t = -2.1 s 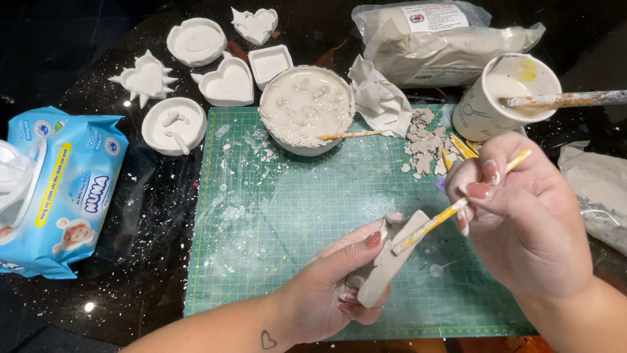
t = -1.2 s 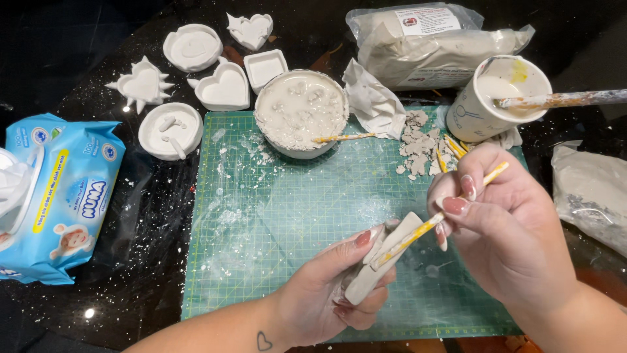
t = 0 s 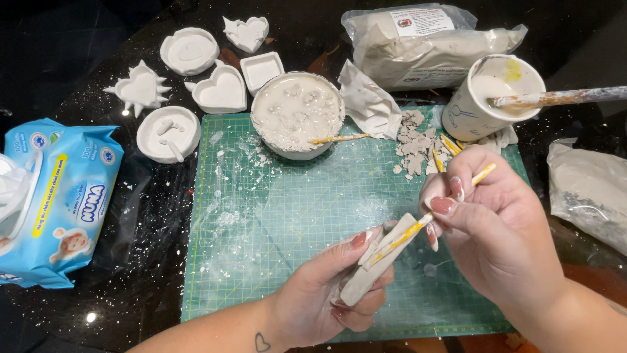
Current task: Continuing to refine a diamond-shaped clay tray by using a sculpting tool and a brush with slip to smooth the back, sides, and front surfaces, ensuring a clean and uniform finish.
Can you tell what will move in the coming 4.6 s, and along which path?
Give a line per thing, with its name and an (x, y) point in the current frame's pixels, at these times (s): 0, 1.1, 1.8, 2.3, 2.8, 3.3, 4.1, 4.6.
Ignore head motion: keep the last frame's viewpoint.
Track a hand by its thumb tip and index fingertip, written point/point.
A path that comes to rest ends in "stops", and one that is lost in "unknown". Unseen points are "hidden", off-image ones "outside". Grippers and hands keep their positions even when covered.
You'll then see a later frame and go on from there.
diamond-shaped grey clay tray: (375, 260) (382, 253) (383, 254) (375, 247) stops
yellow sculpting tool: (431, 215) (379, 97) (316, 103) (434, 74) (497, 238) (484, 255) (433, 306) (426, 312)
left hand: (367, 237)/(401, 240) (373, 232)/(384, 246) (372, 231)/(392, 239) (365, 226)/(373, 248) (363, 225)/(375, 249) (365, 228)/(375, 247) (364, 225)/(377, 243) (365, 228)/(386, 231)
right hand: (439, 204)/(462, 194) (380, 100)/(396, 88) (312, 107)/(324, 98) (447, 67)/(462, 55) (514, 240)/(555, 236) (492, 255)/(528, 260) (459, 320)/(443, 306) (458, 311)/(434, 302)

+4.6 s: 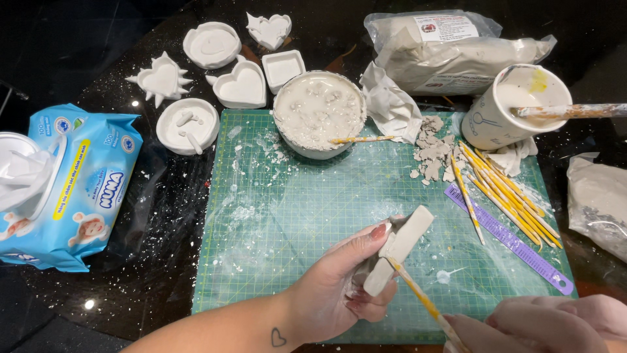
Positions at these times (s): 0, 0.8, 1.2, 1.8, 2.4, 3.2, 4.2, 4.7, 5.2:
diamond-shaped grey clay tray: (395, 250) (395, 254) (395, 256) (393, 254) (394, 255) (392, 258) (368, 225) (382, 209) (394, 212)
yellow sculpting tool: (443, 322) (468, 300) (474, 296) (463, 310) (478, 292) (495, 291) (575, 204) (494, 162) (491, 152)
left hand: (385, 233)/(405, 237) (385, 234)/(405, 243) (386, 237)/(406, 243) (383, 235)/(409, 236) (383, 236)/(409, 236) (382, 236)/(410, 238) (333, 208)/(330, 173) (364, 227)/(320, 169) (383, 243)/(359, 166)
right hand: (477, 322)/(452, 312) (489, 296)/(490, 330) (491, 289)/(503, 326) (480, 310)/(506, 343) (497, 282)/(502, 329) (513, 276)/(491, 307) outside/(568, 235) (475, 202)/(494, 179) (443, 219)/(489, 175)

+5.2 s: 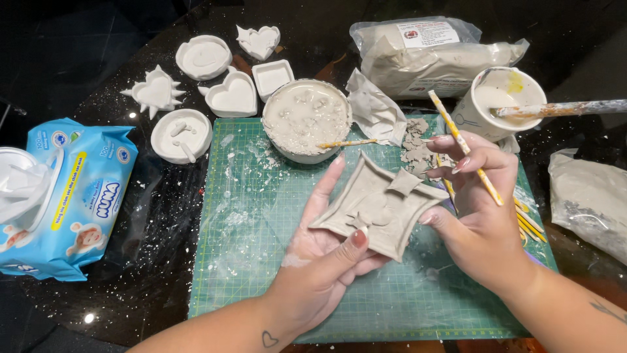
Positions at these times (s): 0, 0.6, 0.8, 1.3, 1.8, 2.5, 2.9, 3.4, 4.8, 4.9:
diamond-shaped grey clay tray: (377, 208) (407, 245) (411, 241) (415, 248) (405, 238) (405, 237) (406, 237) (403, 234) (368, 196) (360, 191)
yellow sculpting tool: (465, 148) (470, 127) (472, 118) (485, 123) (464, 131) (451, 156) (450, 158) (457, 154) (507, 129) (519, 124)
left hand: (366, 238)/(345, 166) (365, 249)/(396, 197) (378, 262)/(410, 210) (375, 253)/(405, 220) (376, 244)/(397, 215) (386, 245)/(401, 209) (387, 246)/(402, 209) (380, 237)/(399, 209) (341, 199)/(351, 180) (329, 192)/(339, 174)
right hand: (424, 213)/(466, 170) (438, 200)/(474, 150) (441, 196)/(475, 142) (447, 212)/(493, 152) (477, 199)/(476, 151) (421, 216)/(458, 177) (419, 213)/(456, 176) (444, 205)/(464, 172) (518, 148)/(512, 142) (539, 136)/(527, 140)

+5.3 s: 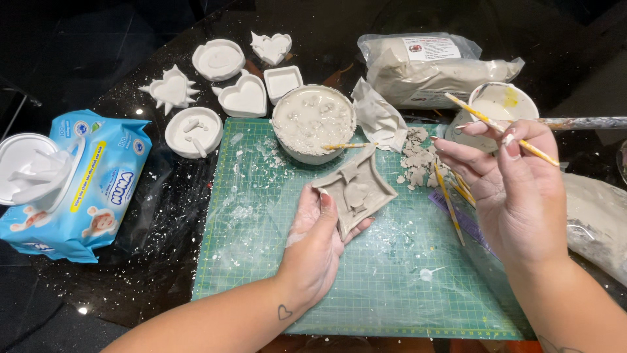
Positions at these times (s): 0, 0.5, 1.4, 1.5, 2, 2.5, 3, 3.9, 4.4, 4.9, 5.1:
diamond-shaped grey clay tray: (356, 192) (400, 234) (397, 240) (393, 238) (396, 241) (397, 242) (397, 243) (396, 244) (396, 253) stops
yellow sculpting tool: (502, 129) (520, 142) (529, 145) (566, 112) (526, 102) (527, 96) (527, 99) (551, 161) (484, 184) stops
left hand: (332, 197)/(338, 179) (366, 225)/(387, 205) (367, 229)/(378, 214) (366, 226)/(377, 211) (370, 229)/(382, 213) (370, 230)/(381, 214) (370, 229)/(382, 215) (367, 230)/(380, 216) (371, 234)/(380, 224) stops
right hand: (504, 142)/(510, 142) (525, 167)/(524, 158) (551, 130)/(570, 128) (596, 115)/(598, 109) (508, 102)/(500, 97) (516, 93)/(510, 94) (549, 87)/(538, 87) (595, 156)/(581, 157) (485, 183)/(516, 166) (481, 185)/(520, 170) (480, 189)/(521, 177)

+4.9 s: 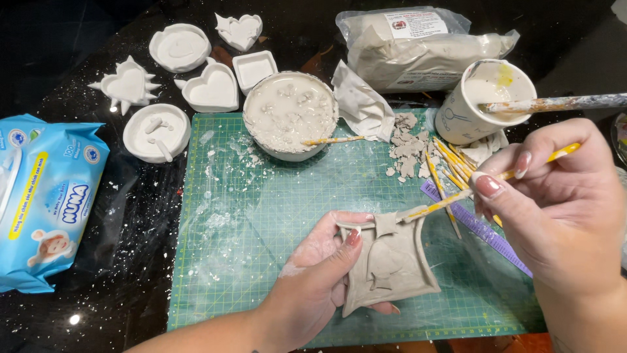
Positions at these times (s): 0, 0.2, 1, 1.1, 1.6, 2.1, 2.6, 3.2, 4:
yellow sculpting tool: (488, 184) (487, 187) (484, 195) (490, 192) (486, 194) (490, 195) (531, 180) (431, 213) (468, 217)
left hand: (359, 242)/(368, 227) (359, 242)/(369, 227) (360, 244)/(371, 229) (360, 242)/(370, 229) (360, 243)/(370, 228) (360, 244)/(369, 230) (354, 238)/(368, 225) (346, 225)/(373, 216) (348, 231)/(364, 221)
right hand: (482, 184)/(525, 167) (481, 189)/(527, 174) (475, 199)/(523, 183) (480, 196)/(529, 181) (478, 196)/(526, 183) (479, 195)/(529, 183) (548, 195)/(562, 168) (485, 341)/(455, 273) (494, 279)/(483, 294)

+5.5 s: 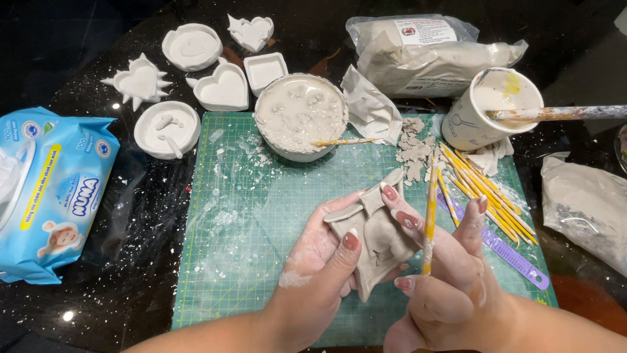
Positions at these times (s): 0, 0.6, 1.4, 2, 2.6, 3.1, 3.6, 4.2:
yellow sculpting tool: (430, 218) (430, 218) (461, 214) (465, 217) (448, 219) (471, 226) (473, 222) (567, 201)
left hand: (355, 240)/(360, 200) (354, 239)/(360, 200) (355, 238)/(362, 201) (359, 240)/(365, 202) (359, 241)/(366, 203) (356, 240)/(365, 203) (353, 238)/(364, 203) (360, 246)/(356, 184)
right hand: (416, 307)/(424, 293) (407, 309)/(421, 288) (418, 304)/(436, 289) (419, 297)/(442, 296) (411, 308)/(427, 267) (434, 270)/(424, 237) (443, 258)/(420, 214) (468, 280)/(480, 208)

